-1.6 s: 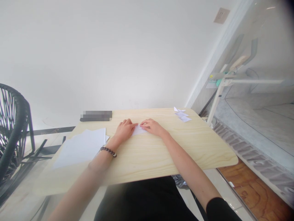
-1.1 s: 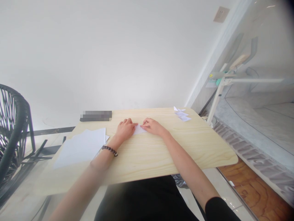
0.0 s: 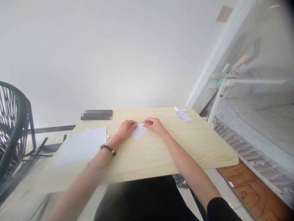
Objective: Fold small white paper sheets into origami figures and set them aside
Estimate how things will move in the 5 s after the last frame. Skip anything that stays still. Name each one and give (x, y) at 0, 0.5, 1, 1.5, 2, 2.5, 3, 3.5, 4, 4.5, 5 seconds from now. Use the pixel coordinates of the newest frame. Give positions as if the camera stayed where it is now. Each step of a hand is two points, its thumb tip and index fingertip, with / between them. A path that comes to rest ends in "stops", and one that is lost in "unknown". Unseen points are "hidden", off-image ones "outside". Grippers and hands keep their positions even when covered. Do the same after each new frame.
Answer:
left hand: (137, 125)/(138, 126) (139, 127)/(139, 129) (138, 126)/(138, 129) (138, 127)/(138, 130) (139, 127)/(139, 130) (138, 127)/(138, 130) (138, 127)/(137, 131) (137, 125)/(133, 132) (138, 126)/(134, 133) stops
right hand: (144, 126)/(144, 123) (141, 127)/(141, 129) (141, 127)/(142, 129) (142, 126)/(143, 130) (141, 127)/(143, 130) (142, 126)/(145, 130) (143, 125)/(145, 129) (143, 124)/(147, 129) (144, 124)/(148, 128) (144, 125)/(145, 128) (142, 126)/(144, 130)

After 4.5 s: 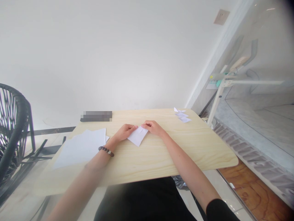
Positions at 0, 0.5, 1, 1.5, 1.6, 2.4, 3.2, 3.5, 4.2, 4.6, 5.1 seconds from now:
left hand: (138, 128)/(135, 135) (138, 128)/(136, 134) (138, 127)/(137, 133) (137, 126)/(135, 132) (136, 126)/(135, 132) (136, 126)/(135, 131) (134, 126)/(136, 129) (137, 127)/(137, 130) (137, 127)/(138, 130) (138, 128)/(138, 132) (134, 128)/(139, 128)

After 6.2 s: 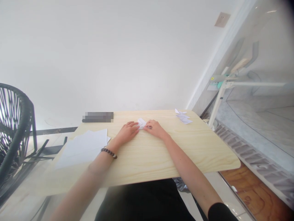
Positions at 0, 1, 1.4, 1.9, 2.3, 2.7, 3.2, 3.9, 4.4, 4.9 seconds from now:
right hand: (145, 128)/(144, 129) (145, 125)/(148, 126) (147, 124)/(148, 125) (148, 124)/(149, 126) (148, 125)/(150, 127) (148, 125)/(150, 126) (148, 124)/(150, 126) (148, 125)/(150, 126) (148, 125)/(150, 126) (146, 129)/(149, 124)

